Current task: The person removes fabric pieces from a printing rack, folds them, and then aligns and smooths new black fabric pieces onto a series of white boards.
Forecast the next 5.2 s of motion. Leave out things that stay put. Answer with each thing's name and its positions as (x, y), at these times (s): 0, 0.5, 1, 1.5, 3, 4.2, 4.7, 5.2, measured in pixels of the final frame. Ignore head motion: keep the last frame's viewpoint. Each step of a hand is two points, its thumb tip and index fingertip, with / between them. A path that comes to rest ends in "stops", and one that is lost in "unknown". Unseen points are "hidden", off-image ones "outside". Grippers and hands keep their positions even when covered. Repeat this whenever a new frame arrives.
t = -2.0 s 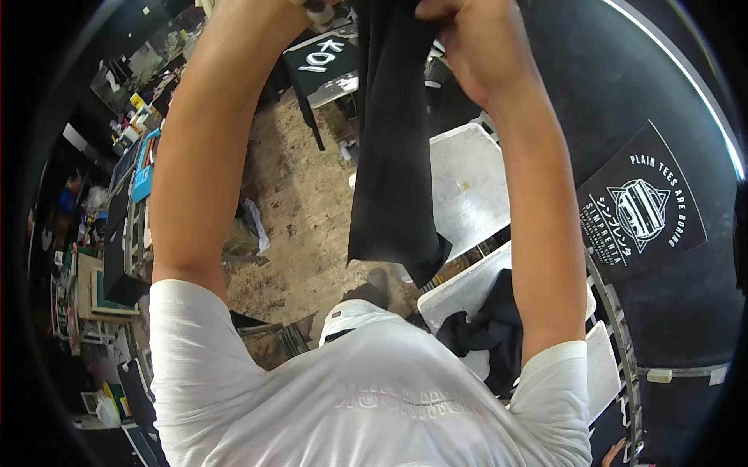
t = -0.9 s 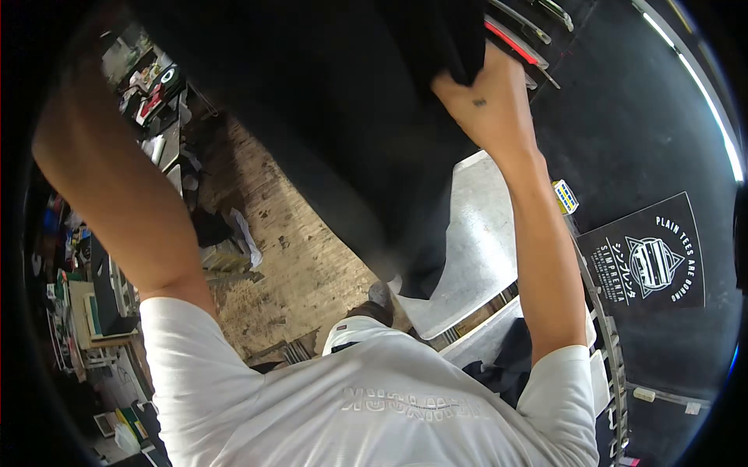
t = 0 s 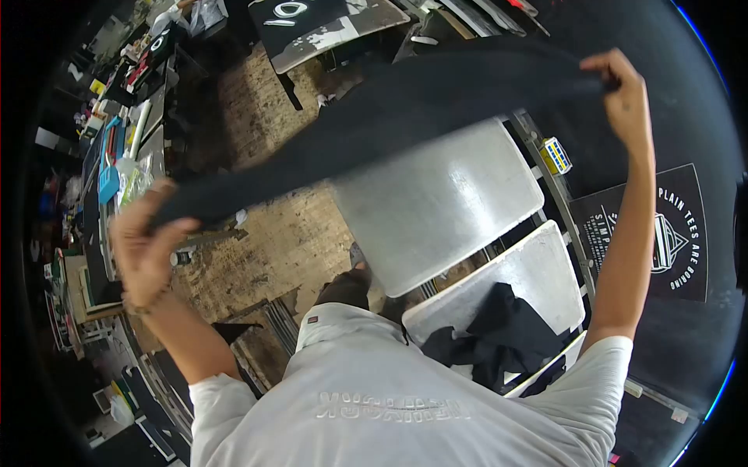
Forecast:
black fabric shirt panel: (403, 117) (454, 229) (451, 226) (452, 221) (455, 224) (452, 178) (456, 206) (462, 220)
left hand: (189, 222)/(179, 197) (411, 353)/(411, 343) (384, 295)/(379, 301) (379, 280)/(372, 288) (397, 313)/(400, 307) (366, 220)/(369, 211) (390, 282)/(391, 276) (405, 304)/(407, 299)
right hand: (609, 90)/(590, 63) (569, 251)/(565, 249) (563, 264)/(563, 254) (544, 205)/(548, 197) (562, 253)/(555, 246) (548, 129)/(538, 134) (551, 174)/(547, 175) (563, 192)/(564, 192)

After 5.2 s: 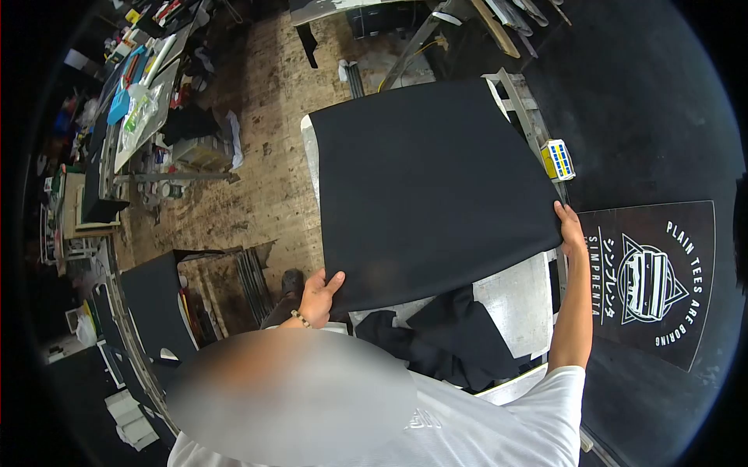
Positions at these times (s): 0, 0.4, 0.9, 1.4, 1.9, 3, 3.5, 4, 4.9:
black fabric shirt panel: (430, 196) (430, 203) (432, 207) stops
left hand: (342, 270)/(348, 266) (347, 287)/(353, 278) (351, 296)/(356, 287) (351, 302)/(357, 301) (347, 299)/(354, 304) (351, 304)/(354, 311) (354, 306)/(355, 314) (357, 308)/(357, 316) (336, 324)/(327, 310)
right hand: (556, 198)/(559, 201) (560, 213)/(562, 217) (560, 225)/(554, 226) (548, 247)/(542, 241) (554, 243)/(549, 241) unknown

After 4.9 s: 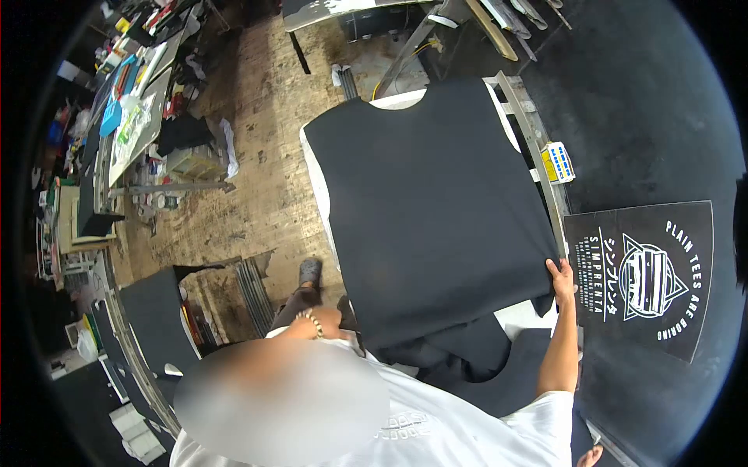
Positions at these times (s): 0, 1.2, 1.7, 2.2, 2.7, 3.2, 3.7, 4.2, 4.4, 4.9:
black fabric shirt panel: (432, 216) (426, 185) (437, 183) (438, 181) (439, 176) (429, 201) (419, 213) (430, 218) stops
left hand: (344, 334)/(334, 321) (458, 78)/(455, 81) (461, 79)/(459, 80) (479, 84)/(473, 84) (480, 80)/(474, 78) (433, 81)/(431, 76) (295, 153)/(283, 162) (351, 289)/(347, 295) (350, 288)/(345, 290) (367, 295)/(368, 298)
right hand: (549, 258)/(554, 253) (534, 197)/(545, 194) (539, 203)/(544, 214) (533, 179)/(537, 187) (538, 176)/(542, 183) (540, 198)/(537, 214) (539, 222)/(550, 219) (539, 220)/(549, 207) (539, 224)/(547, 210) (539, 222)/(542, 221)

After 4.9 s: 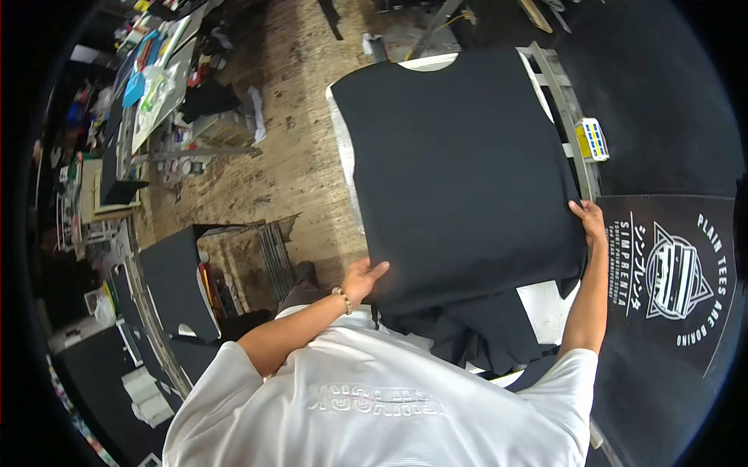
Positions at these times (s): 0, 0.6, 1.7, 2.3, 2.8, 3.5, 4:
black fabric shirt panel: (458, 181) (461, 180) (461, 186) (470, 155) outside (456, 127) (456, 161)
left hand: (386, 258)/(387, 261) (384, 266)/(388, 264) (372, 270)/(375, 269) (288, 122)/(321, 124) outside (344, 151)/(350, 144) (368, 230)/(374, 224)
right hand: (570, 200)/(573, 200) (569, 227)/(572, 222) (581, 240)/(577, 232) (629, 138)/(616, 132) unknown

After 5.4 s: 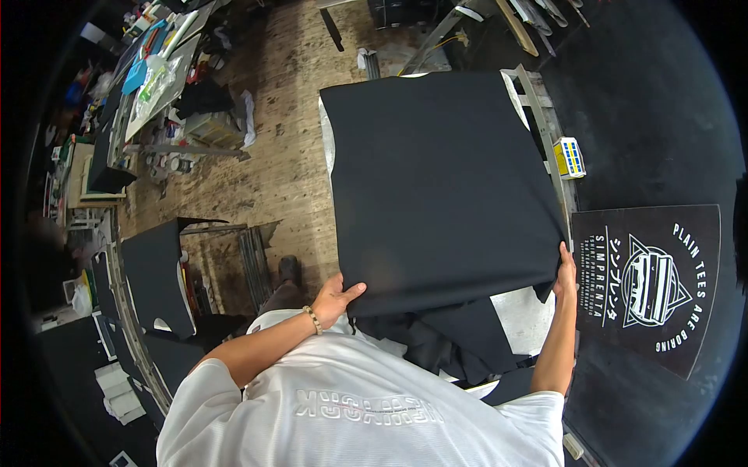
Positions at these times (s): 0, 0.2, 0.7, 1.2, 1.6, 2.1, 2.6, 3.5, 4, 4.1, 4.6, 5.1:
black fabric shirt panel: (438, 193) (439, 193) (440, 195) (440, 195) (440, 195) (440, 195) (438, 196) (430, 177) (431, 167) (430, 163) (429, 156) (428, 151)
left hand: (364, 281)/(366, 270) (364, 285)/(365, 277) (367, 289)/(368, 283) (366, 291)/(367, 287) (366, 291)/(366, 292) (367, 296)/(365, 294) (368, 293)/(365, 296) (346, 228)/(340, 228) (348, 250)/(343, 255) (349, 252)/(346, 256) (341, 222)/(340, 218) (339, 219)/(333, 224)
right hand: (563, 239)/(553, 239) (563, 242)/(552, 243) (560, 245)/(549, 245) (560, 248)/(550, 248) (560, 250)/(551, 250) (559, 252)/(549, 252) (540, 269)/(545, 252) (520, 218)/(526, 202) (496, 217)/(506, 215) (493, 212)/(505, 212) (493, 215)/(508, 219) (544, 181)/(547, 185)

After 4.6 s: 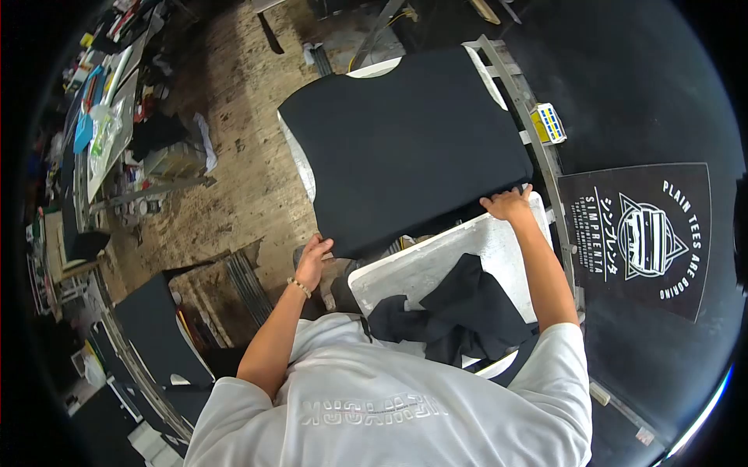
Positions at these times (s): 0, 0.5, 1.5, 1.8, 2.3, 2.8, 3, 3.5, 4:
black fabric shirt panel: (407, 149) (404, 144) (405, 142) (410, 153) (415, 151) (418, 150) (417, 139) (411, 134) (414, 117)
left hand: (331, 238)/(329, 234) (328, 235)/(323, 241) (322, 231)/(318, 233) (401, 58)/(396, 59) (511, 115)/(519, 120) (513, 110)/(521, 108) (465, 58)/(467, 50) (451, 50)/(446, 48) (438, 47)/(445, 45)
right hand: (482, 196)/(496, 196) (526, 152)/(529, 154) (367, 249)/(330, 243) (370, 253)/(358, 236) (366, 269)/(368, 269) (357, 270)/(359, 265) (355, 262)/(354, 265) (348, 237)/(360, 250) (302, 85)/(318, 88)

